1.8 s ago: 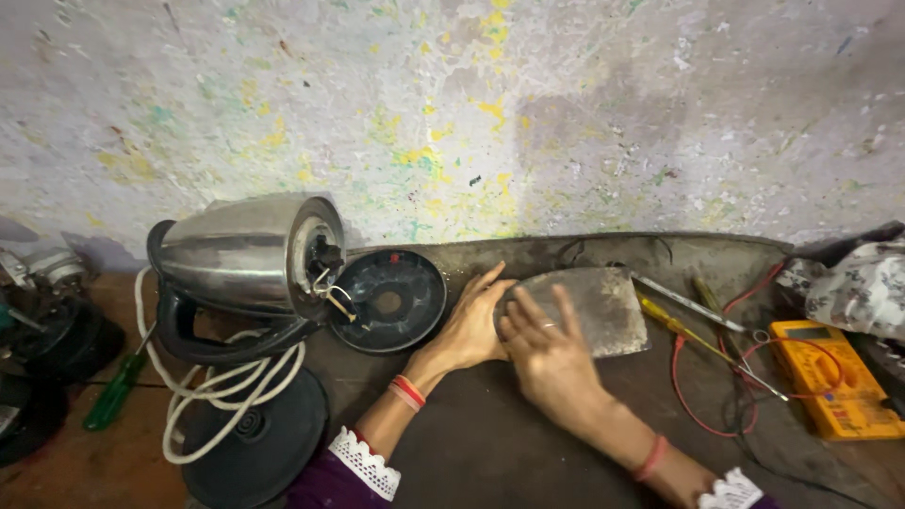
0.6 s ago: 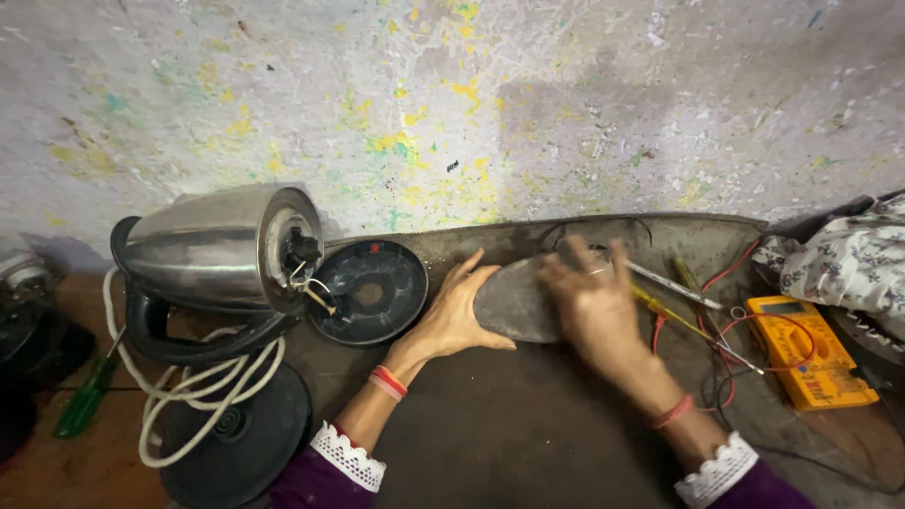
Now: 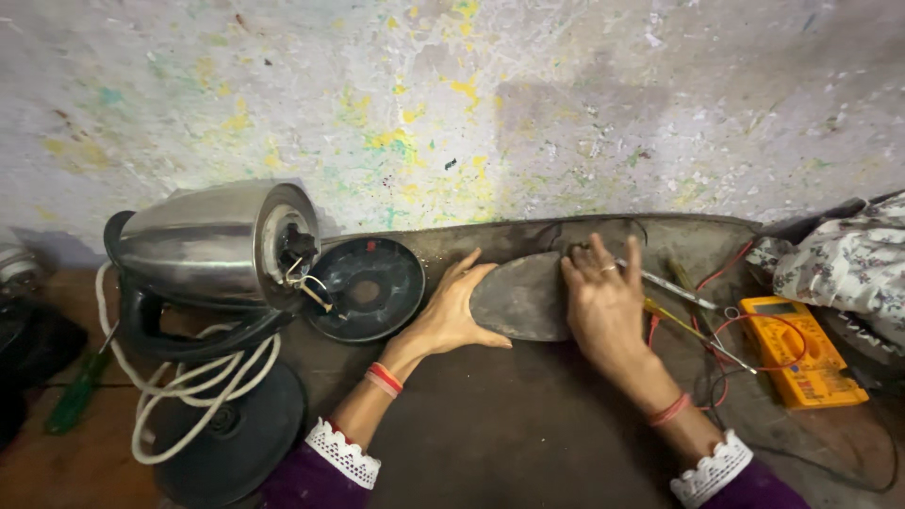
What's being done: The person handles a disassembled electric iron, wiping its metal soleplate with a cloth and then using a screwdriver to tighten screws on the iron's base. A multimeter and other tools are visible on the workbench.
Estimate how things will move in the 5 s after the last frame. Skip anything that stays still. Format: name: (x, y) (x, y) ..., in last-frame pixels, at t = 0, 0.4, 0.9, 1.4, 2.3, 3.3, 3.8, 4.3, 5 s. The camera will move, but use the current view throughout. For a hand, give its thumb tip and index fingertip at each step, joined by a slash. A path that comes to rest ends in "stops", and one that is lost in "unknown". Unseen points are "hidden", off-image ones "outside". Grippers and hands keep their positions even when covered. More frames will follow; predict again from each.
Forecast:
metal iron base with soleplate: (539, 297) (537, 297) (537, 298) (534, 295) (542, 302) (546, 297) (556, 301) (558, 299) (561, 308)
small dark scrubbing cloth: (575, 250) (563, 257) (562, 263) (521, 293) (545, 303) (538, 310) (605, 283) (632, 251) hidden
left hand: (505, 346)/(493, 265) (503, 347)/(490, 264) (503, 349)/(490, 265) (501, 346)/(492, 264) (518, 351)/(498, 264) (522, 349)/(500, 263) (522, 350)/(499, 263) (523, 349)/(504, 260) (522, 306)/(517, 269)
right hand: (577, 288)/(564, 260) (567, 289)/(553, 266) (573, 300)/(556, 274) (538, 317)/(516, 299) (556, 333)/(539, 303) (543, 327)/(549, 315) (597, 290)/(618, 301) (628, 257)/(625, 239) (641, 260)/(617, 277)

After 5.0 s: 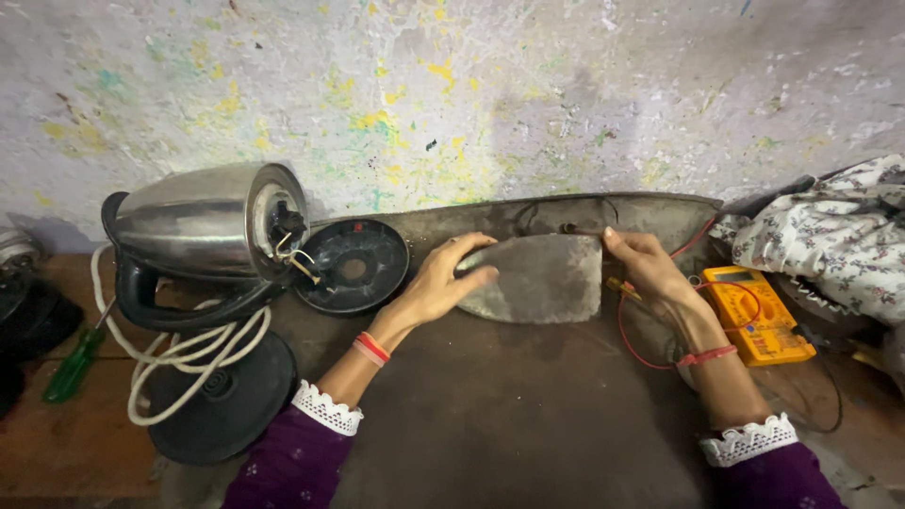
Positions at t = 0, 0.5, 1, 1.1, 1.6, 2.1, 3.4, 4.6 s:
metal iron base with soleplate: (533, 279) (529, 280) (527, 251) (527, 249) (521, 265) (521, 273) (518, 288) (517, 287)
yellow-handled screwdriver: (635, 294) (635, 294) (635, 294) (635, 294) hidden hidden hidden (639, 212)
left hand: (495, 276)/(491, 242) (485, 284)/(489, 244) (484, 280)/(476, 221) (481, 276)/(479, 217) (482, 314)/(490, 241) (485, 330)/(505, 232) (490, 334)/(492, 232) (505, 332)/(495, 240)
right hand: (607, 232)/(586, 250) (601, 260)/(591, 242) (594, 253)/(587, 225) (591, 255)/(586, 223) (588, 276)/(579, 241) (591, 293)/(582, 257) (563, 327)/(556, 231) (644, 222)/(637, 227)

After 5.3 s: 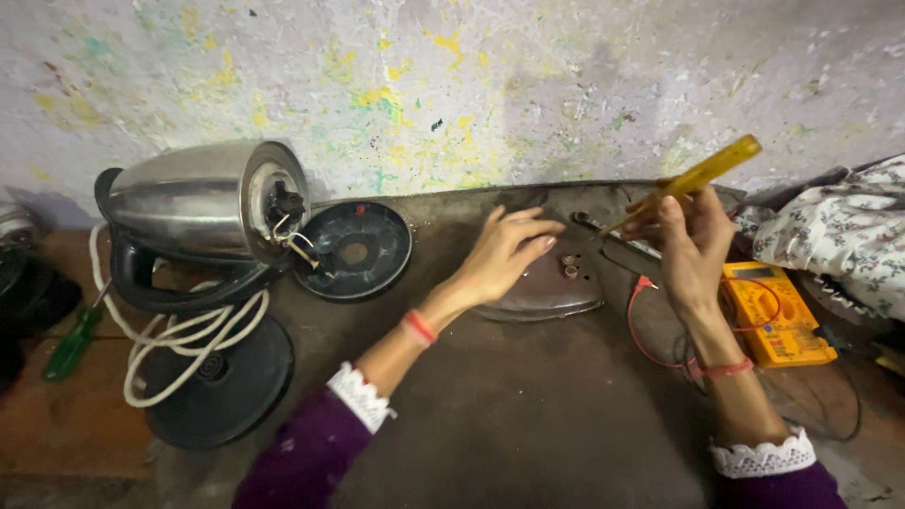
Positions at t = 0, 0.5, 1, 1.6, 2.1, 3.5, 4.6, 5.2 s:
yellow-handled screwdriver: (666, 192) (653, 187) (602, 267) stops
dark olive-handled screwdriver: hidden hidden hidden hidden (641, 227) (603, 224) stops
left hand: (549, 245)/(557, 229) (574, 250)/(587, 235) (569, 248)/(580, 229) (575, 324)/(578, 220) (577, 318)/(574, 218) (583, 259)/(586, 240) (584, 259)/(587, 248) (581, 260)/(585, 247)
right hand: (668, 198)/(663, 189) (655, 191)/(654, 181) (651, 226)/(659, 230) (655, 240)/(671, 231) (677, 208)/(684, 197) (621, 198)/(608, 178) (621, 204)/(604, 179) (615, 205)/(603, 181)

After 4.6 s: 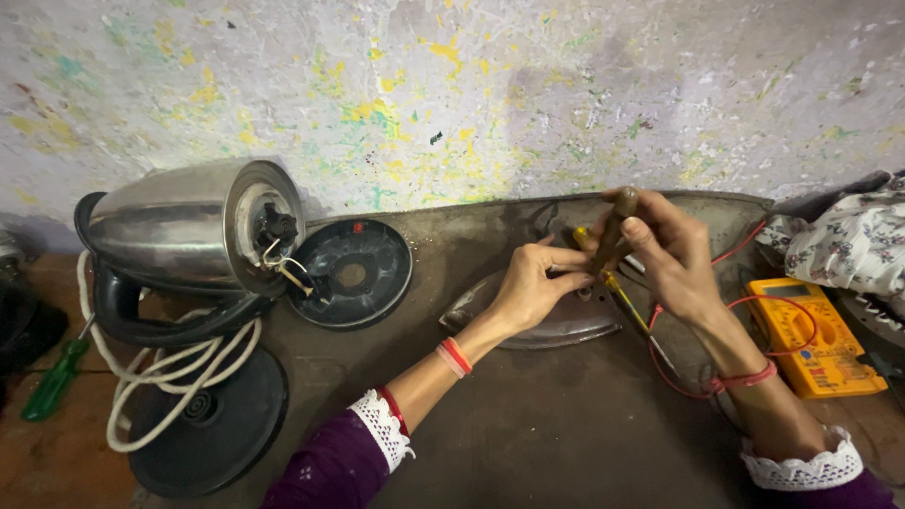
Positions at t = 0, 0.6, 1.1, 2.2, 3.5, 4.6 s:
dark olive-handled screwdriver: (608, 245) (604, 244) (601, 244) stops
right hand: (626, 222)/(608, 196) (621, 223)/(607, 198) (616, 226)/(612, 186) (602, 237)/(591, 197) stops

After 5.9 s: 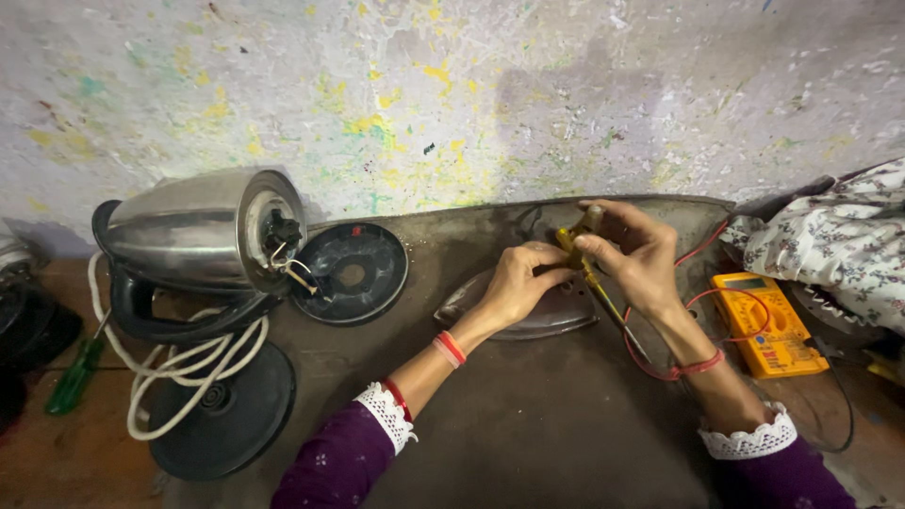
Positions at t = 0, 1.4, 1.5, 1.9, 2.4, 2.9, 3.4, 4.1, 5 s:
dark olive-handled screwdriver: (581, 239) (594, 232) (603, 226) (595, 228) (593, 230) (591, 231) stops
left hand: (568, 274)/(574, 261) (572, 276)/(577, 245) (563, 273)/(563, 229) (542, 273)/(561, 227) (545, 272)/(560, 226) (541, 275)/(566, 251) stops
right hand: (582, 240)/(587, 205) (608, 222)/(611, 188) (622, 211)/(625, 180) (609, 219)/(610, 187) (605, 223)/(611, 189) (604, 223)/(601, 188) (593, 229)/(604, 193) stops

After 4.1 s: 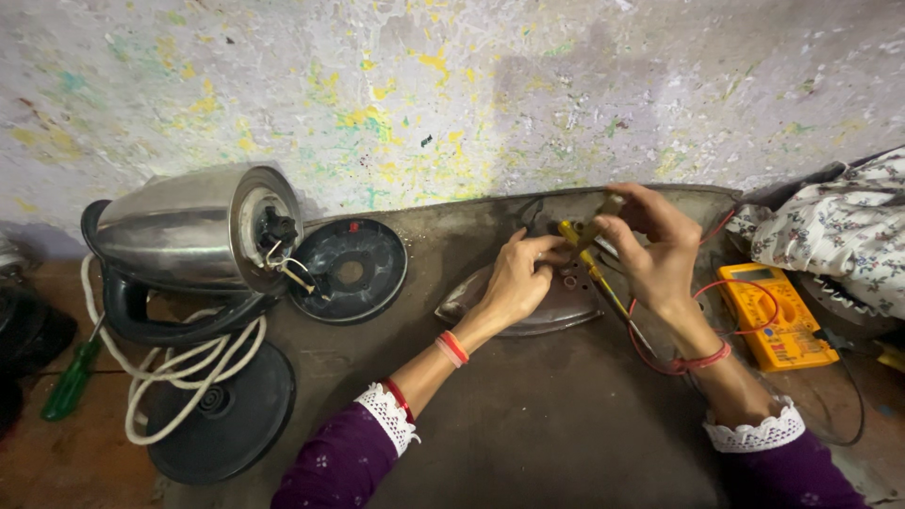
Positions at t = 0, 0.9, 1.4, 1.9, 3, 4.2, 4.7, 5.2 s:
dark olive-handled screwdriver: (594, 228) (596, 229) (601, 228) (621, 225) (619, 220) (612, 225) (608, 227) (600, 230)
right hand: (602, 218)/(611, 186) (598, 221)/(611, 178) (616, 210)/(628, 188) (651, 186)/(652, 174) (651, 185)/(650, 167) (632, 196)/(639, 171) (625, 200)/(640, 172) (617, 211)/(625, 176)

